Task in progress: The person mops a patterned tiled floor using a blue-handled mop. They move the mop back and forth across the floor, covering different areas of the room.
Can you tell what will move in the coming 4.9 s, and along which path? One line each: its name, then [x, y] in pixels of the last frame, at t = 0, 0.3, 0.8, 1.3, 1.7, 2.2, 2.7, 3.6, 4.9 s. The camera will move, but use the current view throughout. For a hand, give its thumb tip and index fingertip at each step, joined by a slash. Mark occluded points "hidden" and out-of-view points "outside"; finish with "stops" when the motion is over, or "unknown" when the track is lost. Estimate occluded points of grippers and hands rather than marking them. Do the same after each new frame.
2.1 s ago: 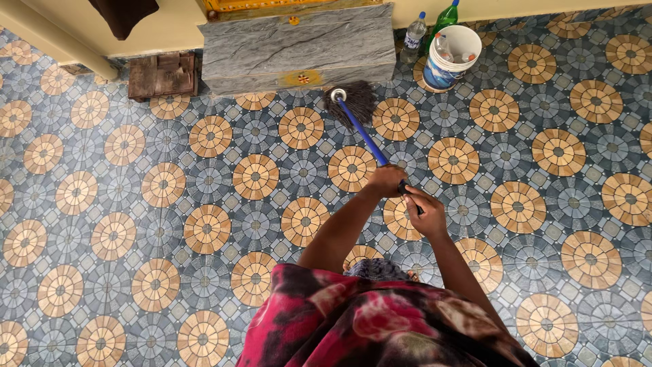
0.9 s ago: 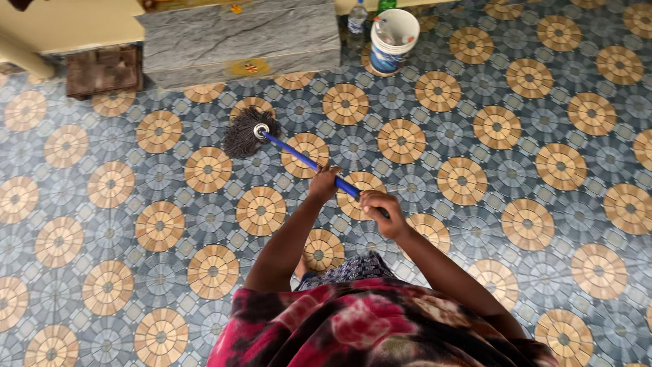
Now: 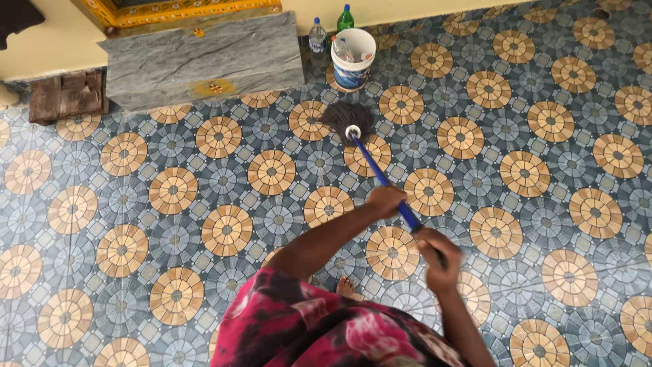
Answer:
blue-handled string mop: [374, 166] [397, 222] [367, 161] [360, 147] [368, 226] [342, 243] [342, 189] [346, 232] [337, 197]
left hand: [397, 211]/[401, 205] [448, 267]/[435, 261] [397, 202]/[398, 199] [383, 191]/[383, 180] [418, 262]/[410, 253] [393, 277]/[389, 270] [372, 222]/[371, 216] [403, 262]/[388, 259] [368, 227]/[366, 220]
right hand: [421, 243]/[421, 237] [512, 336]/[505, 339] [412, 238]/[415, 244] [401, 216]/[399, 216] [464, 313]/[459, 325] [396, 348]/[400, 358] [368, 264]/[366, 268] [423, 328]/[417, 336] [367, 272]/[365, 277]

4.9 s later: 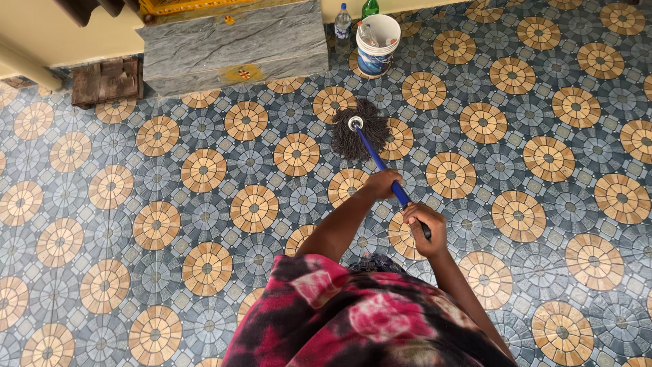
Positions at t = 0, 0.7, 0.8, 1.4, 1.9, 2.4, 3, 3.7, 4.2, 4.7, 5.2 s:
blue-handled string mop: [375, 157] [350, 193] [344, 198] [334, 223] [374, 274] [390, 273] [419, 329] outside [261, 356] [178, 360] outside
left hand: [400, 192]/[398, 186] [378, 224]/[377, 216] [374, 231]/[372, 222] [374, 249]/[370, 243] [426, 285]/[420, 279] [439, 277]/[430, 270] [482, 347]/[474, 336] outside [321, 341]/[318, 335] [247, 329]/[245, 326] [254, 337]/[253, 334]
right hand: [410, 215]/[407, 220] [376, 267]/[377, 272] [369, 277]/[370, 282] [370, 305]/[371, 308] [513, 354]/[499, 364] [538, 339]/[529, 343] outside outside outside outside outside

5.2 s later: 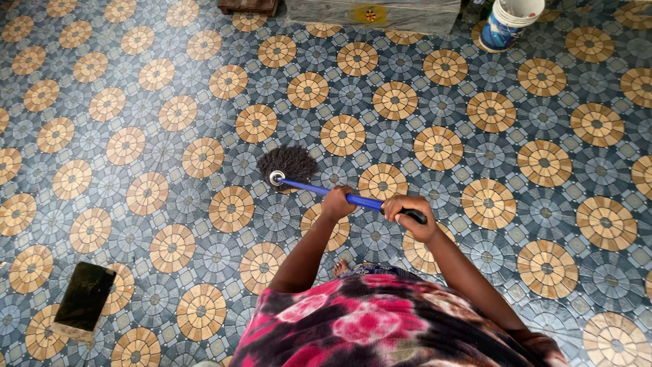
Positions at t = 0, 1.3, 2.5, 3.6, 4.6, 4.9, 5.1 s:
blue-handled string mop: [315, 190] [514, 233] [523, 227] [548, 302] [522, 214] [531, 228] [540, 252]
left hand: [355, 200]/[354, 198] [533, 276]/[526, 269] [517, 262]/[516, 259] [563, 348]/[551, 338] [504, 245]/[510, 237] [523, 266]/[523, 260] [547, 295]/[542, 285]
right hand: [398, 218]/[395, 220] outside/[650, 346] [595, 328]/[595, 321] outside [554, 311]/[549, 302] [594, 338]/[585, 323] outside/[649, 355]

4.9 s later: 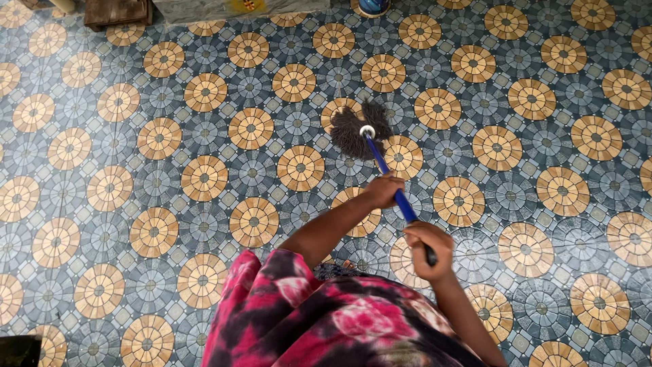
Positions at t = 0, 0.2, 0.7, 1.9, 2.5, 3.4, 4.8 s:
blue-handled string mop: [382, 164] [384, 182] [324, 194] [111, 212] [239, 191] [367, 186] [128, 151]
left hand: [402, 201]/[401, 195] [418, 219]/[412, 212] [379, 227]/[374, 223] [173, 217]/[168, 204] [294, 209]/[294, 193] [405, 226]/[399, 221] [196, 165]/[192, 160]
right hand: [419, 241]/[409, 230] [449, 246]/[438, 239] [379, 258]/[384, 247] [168, 240]/[167, 244] [293, 227]/[286, 229] [438, 270]/[431, 267] [153, 176]/[167, 178]

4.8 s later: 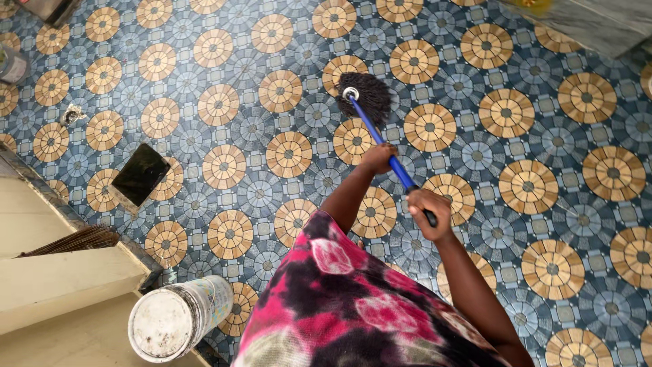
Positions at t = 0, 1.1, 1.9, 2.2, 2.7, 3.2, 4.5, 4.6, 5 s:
blue-handled string mop: [372, 129] [301, 113] [453, 194] [548, 298] outside [466, 307] [365, 241] [389, 265] outside
left hand: [396, 164]/[396, 156] [341, 141]/[341, 133] [463, 239]/[464, 230] [530, 330]/[534, 328] outside outside [377, 278]/[385, 269] [397, 311]/[410, 299] outside
right hand: [411, 205]/[418, 212] [357, 156]/[360, 165] [504, 306]/[497, 314] outside outside outside outside outside outside

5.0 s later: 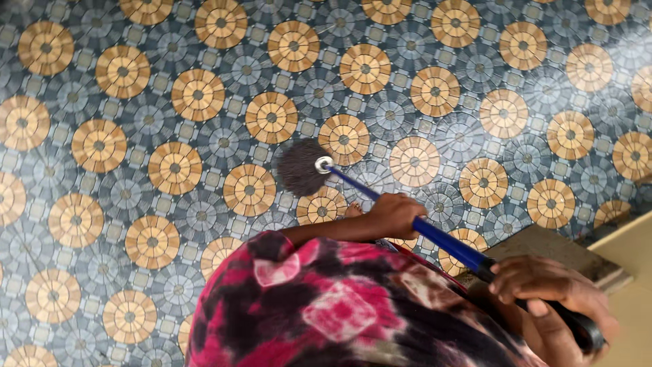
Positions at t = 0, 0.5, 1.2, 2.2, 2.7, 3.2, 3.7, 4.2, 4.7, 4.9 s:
blue-handled string mop: [366, 191] [435, 163] [372, 163] [375, 167] [402, 147] [389, 83] [366, 20] outside outside outside
left hand: [416, 231]/[414, 222] [451, 212]/[455, 208] [387, 171]/[389, 167] [406, 207]/[411, 200] [431, 196]/[430, 189] [402, 133]/[405, 128] [378, 77]/[383, 66] [450, 51]/[458, 40] outside outside
right hand: [536, 300]/[521, 298] [517, 264]/[513, 254] [417, 308]/[405, 257] [473, 311]/[464, 284] [552, 290]/[534, 263] [465, 182]/[468, 182] [414, 86]/[411, 86] [535, 1]/[535, 7] outside outside

